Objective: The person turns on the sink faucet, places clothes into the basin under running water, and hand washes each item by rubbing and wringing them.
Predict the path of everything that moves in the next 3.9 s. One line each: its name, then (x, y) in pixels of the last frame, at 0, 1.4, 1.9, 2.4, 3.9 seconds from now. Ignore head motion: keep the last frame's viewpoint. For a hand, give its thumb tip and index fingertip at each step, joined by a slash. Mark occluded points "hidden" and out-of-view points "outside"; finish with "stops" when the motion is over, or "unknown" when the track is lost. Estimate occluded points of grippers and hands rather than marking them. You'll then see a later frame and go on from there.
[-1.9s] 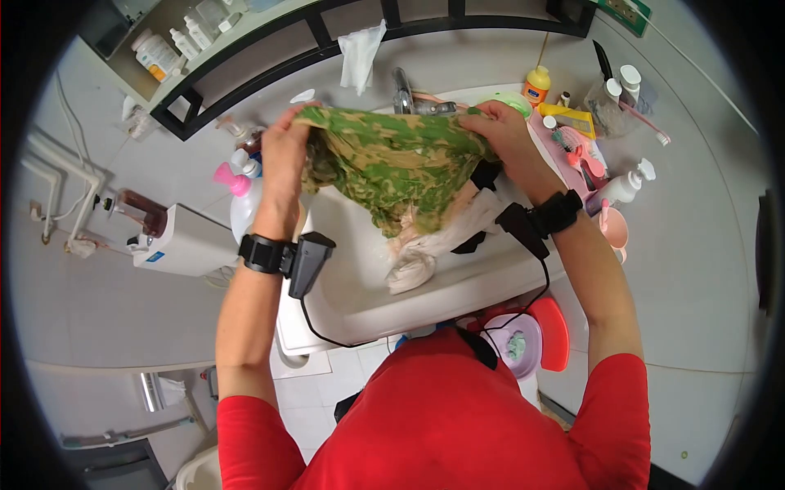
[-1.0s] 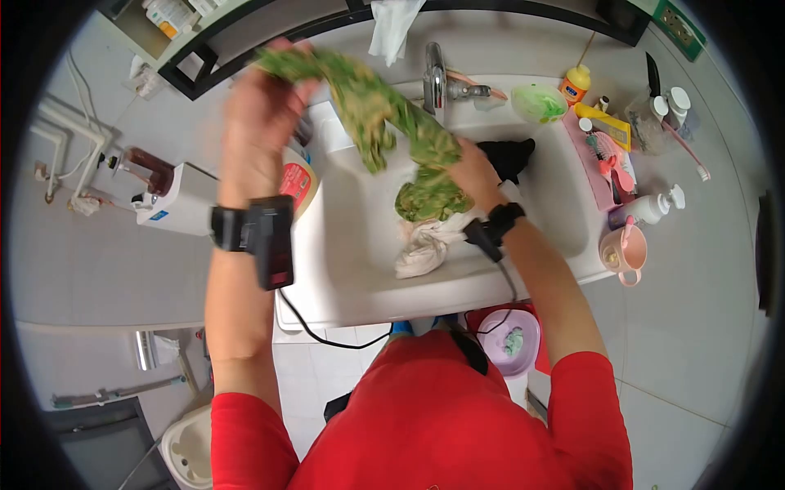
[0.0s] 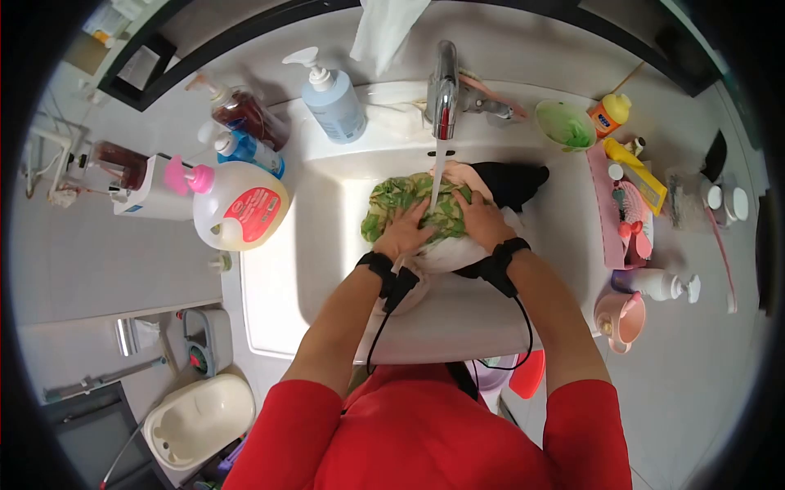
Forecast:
green camouflage garment: (417, 205) (442, 234) (439, 228) (434, 223) (432, 200)
left hand: (433, 234)/(426, 201) (443, 239)/(429, 208) (441, 230)/(432, 195) (409, 196)/(425, 195) (408, 178)/(430, 191)
right hand: (468, 216)/(456, 197) (450, 206)/(452, 191) (437, 213)/(442, 191) (451, 210)/(458, 184) (439, 188)/(449, 182)

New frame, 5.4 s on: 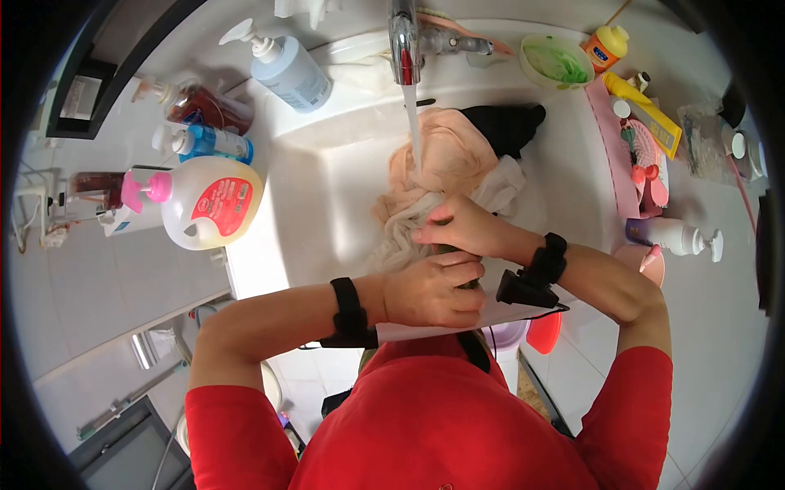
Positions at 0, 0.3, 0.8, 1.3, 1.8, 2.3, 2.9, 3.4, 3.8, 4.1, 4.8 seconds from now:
green camouflage garment: (451, 254) (449, 251) (471, 229) (534, 349) (510, 336) (486, 323) stops
white garment: (411, 227) (411, 227) (411, 227) (437, 225) (421, 250) (359, 231) (387, 212) (361, 233) stops
peach garment: (439, 153) (439, 153) (439, 153) (439, 153) (439, 153) (452, 161) (440, 161) (422, 151) (406, 134) (390, 146) (409, 196)
left hand: (457, 314)/(458, 307) (452, 310)/(454, 304) (439, 267)/(448, 259) (405, 255)/(407, 231) (373, 165)/(397, 153) (297, 183)/(312, 177) (379, 199)/(379, 187) (434, 204)/(412, 163) (360, 144)/(366, 133) (374, 137)/(371, 136) (362, 169)/(392, 166)
right hand: (417, 238)/(433, 247) (428, 237)/(437, 237) (459, 213)/(457, 213) (534, 364)/(546, 351) (460, 323)/(512, 256) (472, 171)/(467, 152) (456, 184)/(449, 178) (436, 160)/(445, 148) (457, 130)/(455, 121) (388, 206)/(398, 127) (425, 200)/(416, 186)

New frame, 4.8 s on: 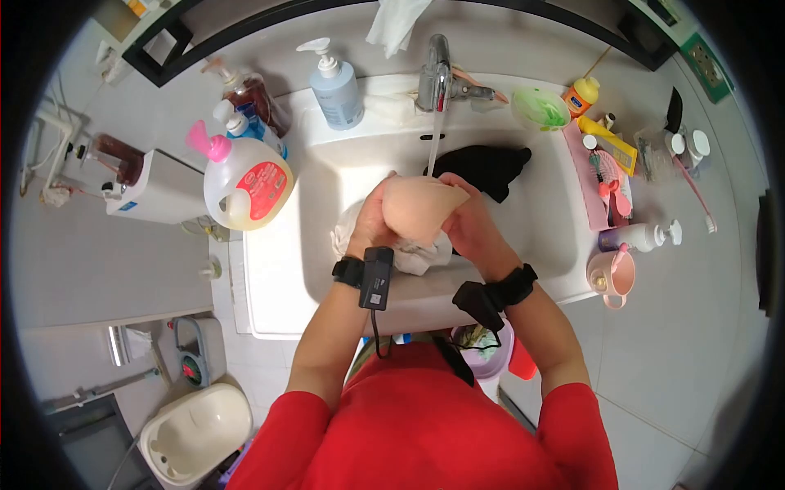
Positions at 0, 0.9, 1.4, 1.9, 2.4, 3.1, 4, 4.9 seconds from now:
peach garment: (420, 208) (432, 184) (427, 187) (436, 195) (439, 207) (451, 247) (420, 191) (431, 174)
left hand: (391, 174)/(414, 177) (388, 162)/(426, 165) (393, 162)/(406, 156) (434, 180)/(428, 164) (457, 195)/(455, 180) (458, 285)/(462, 283) (424, 143)/(416, 139) (384, 162)/(421, 162)
right hand: (444, 196)/(439, 184) (445, 160)/(437, 143) (446, 191)/(444, 161) (476, 163)/(460, 166) (474, 166)/(458, 165) (437, 216)/(421, 216) (422, 191)/(428, 163) (445, 168)/(446, 146)

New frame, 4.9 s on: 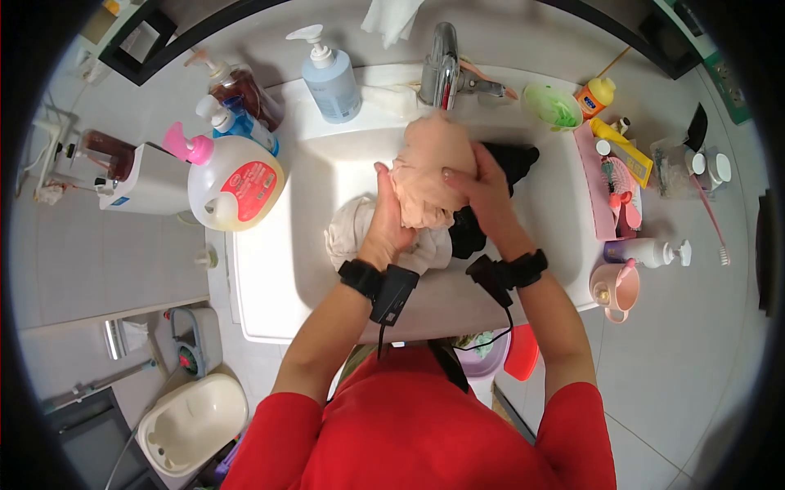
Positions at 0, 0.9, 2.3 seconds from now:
peach garment: (432, 171) (446, 184) (459, 219)
left hand: (381, 162)/(422, 161) (446, 204)/(424, 170) (468, 242)/(474, 242)
right hand: (447, 173)/(450, 147) (425, 185)/(431, 167) (461, 176)/(453, 200)

